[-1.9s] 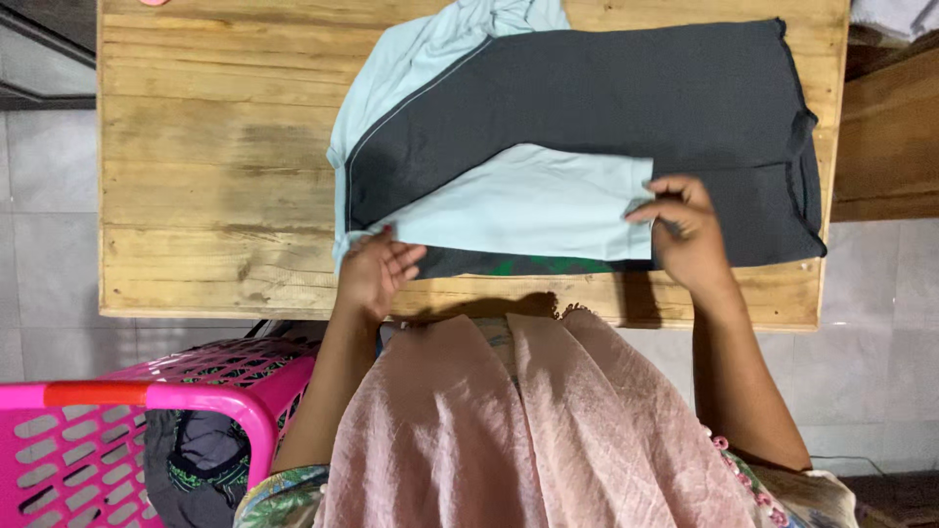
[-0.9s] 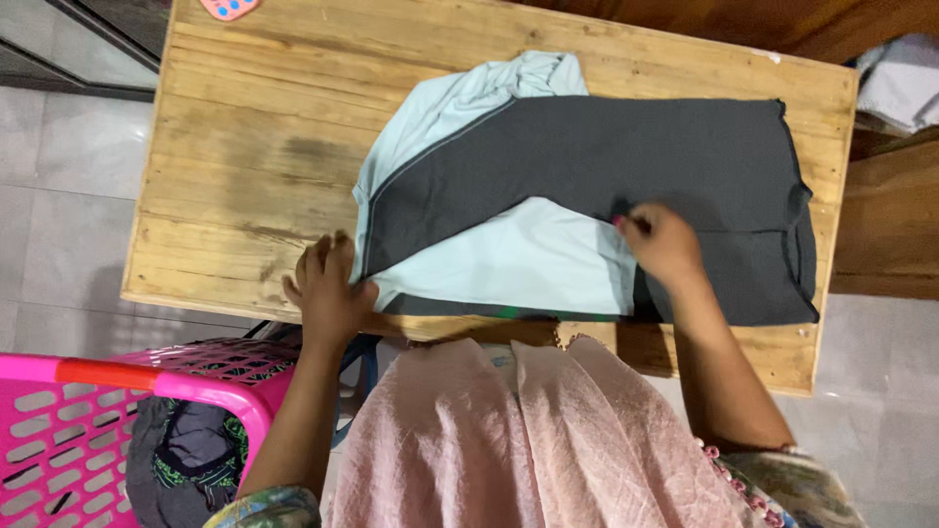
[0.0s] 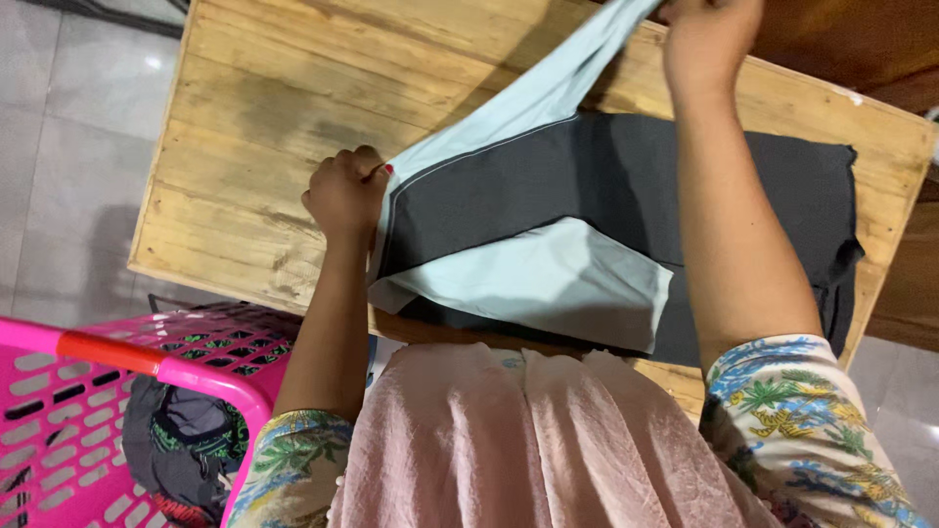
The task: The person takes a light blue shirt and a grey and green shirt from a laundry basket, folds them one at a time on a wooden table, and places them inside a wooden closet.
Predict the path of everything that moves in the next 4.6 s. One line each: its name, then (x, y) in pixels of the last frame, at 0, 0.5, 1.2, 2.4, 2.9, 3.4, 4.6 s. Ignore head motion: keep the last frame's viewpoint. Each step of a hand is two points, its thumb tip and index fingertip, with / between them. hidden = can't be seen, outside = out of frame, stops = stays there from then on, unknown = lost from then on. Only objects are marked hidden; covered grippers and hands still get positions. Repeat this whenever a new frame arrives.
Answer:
grey and green shirt with light blue sleeves: (602, 227) (605, 268) (610, 260) (605, 254) (594, 255) (599, 261) (608, 261)
left hand: (388, 170)/(365, 171) (382, 155)/(366, 164) (398, 165)/(397, 151) (417, 233)/(392, 199) (410, 315)/(407, 302) (430, 358)/(440, 359) (401, 174)/(399, 158)
right hand: outside (498, 371)/(477, 355) (778, 243)/(789, 212) (619, 257)/(638, 227) (504, 307)/(501, 296) (515, 338)/(508, 334) (527, 352)/(529, 349)

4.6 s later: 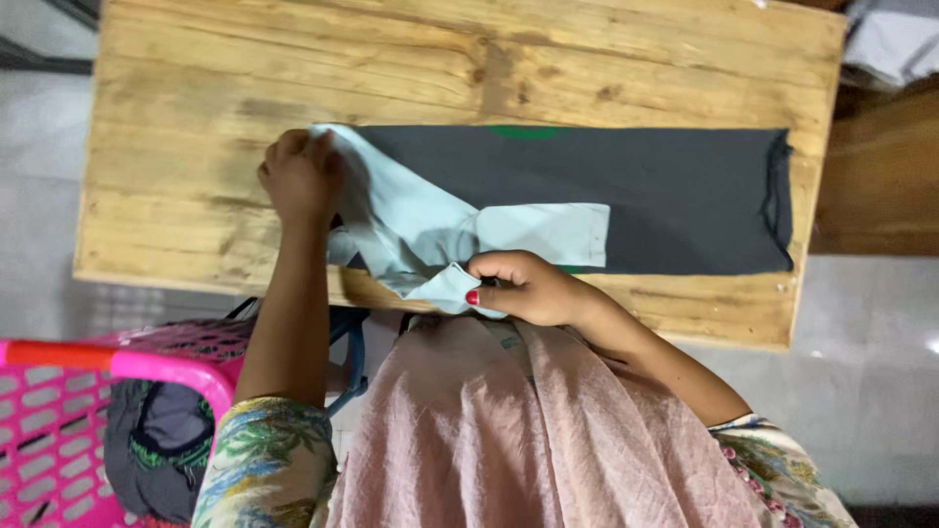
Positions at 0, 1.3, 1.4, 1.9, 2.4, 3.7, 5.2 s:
grey and green shirt with light blue sleeves: (546, 202) (555, 187) (560, 190) (567, 197) (558, 198) (519, 190) (549, 181)
left hand: (336, 155)/(331, 140) (398, 155)/(371, 118) (378, 159)/(358, 127) (488, 249)/(479, 233) (411, 210)/(406, 200) (561, 183)/(567, 174) (528, 182)/(521, 147)
right hand: (474, 300)/(477, 297) (628, 187)/(658, 167) (616, 192)/(642, 179) (610, 184)/(623, 177) (613, 210)/(621, 202) (636, 199)/(650, 167) (560, 236)/(563, 198)

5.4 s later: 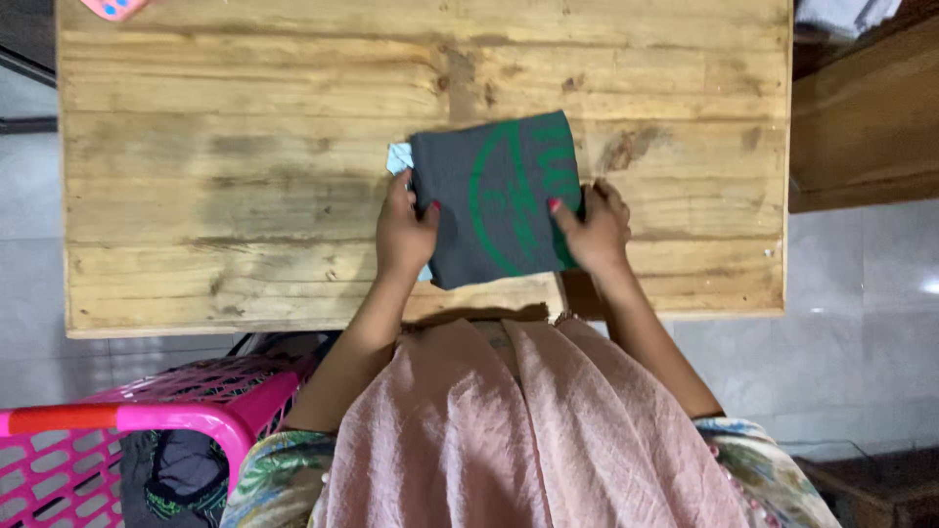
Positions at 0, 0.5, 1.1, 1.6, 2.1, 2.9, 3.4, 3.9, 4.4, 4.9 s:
grey and green shirt with light blue sleeves: (491, 199) (521, 214) (591, 144) (568, 152) (559, 219) (557, 217) (558, 205) (545, 237) (522, 360) (552, 431)
left hand: (431, 204)/(407, 168) (481, 215)/(491, 129) (499, 168)/(515, 143) (497, 215)/(486, 215) (487, 228)/(472, 242) (492, 204)/(481, 205) (500, 208)/(477, 206) (493, 259)/(476, 265) (458, 364)/(469, 355) (490, 430)/(501, 404)
right hand: (557, 199)/(579, 180) (555, 223)/(544, 180) (641, 194)/(653, 169) (610, 229)/(619, 230) (622, 226)/(626, 236) (610, 188)/(612, 196) (607, 214)/(629, 191) (585, 268)/(592, 252) (581, 365)/(561, 353) (606, 435)/(597, 405)

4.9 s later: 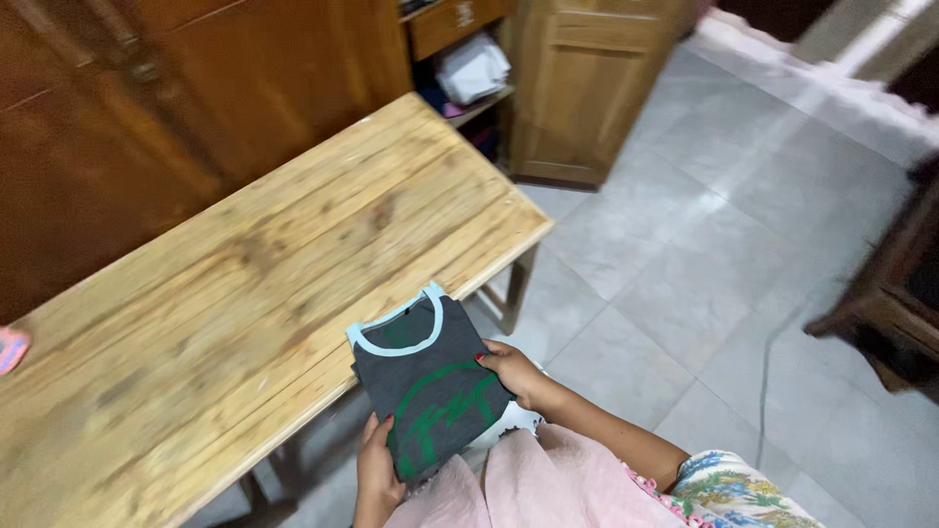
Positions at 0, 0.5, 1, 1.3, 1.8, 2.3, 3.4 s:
grey and green shirt with light blue sleeves: (430, 381) (645, 311) (716, 252) (649, 178) (583, 10) outside outside
left hand: (391, 416)/(398, 397) (591, 312)/(588, 299) (661, 242)/(664, 233) (604, 183)/(602, 175) (559, 32)/(549, 12) outside outside
right hand: (479, 358)/(465, 346) (695, 309)/(678, 293) (759, 260)/(745, 243) (690, 184)/(675, 170) (618, 33)/(612, 15) outside outside

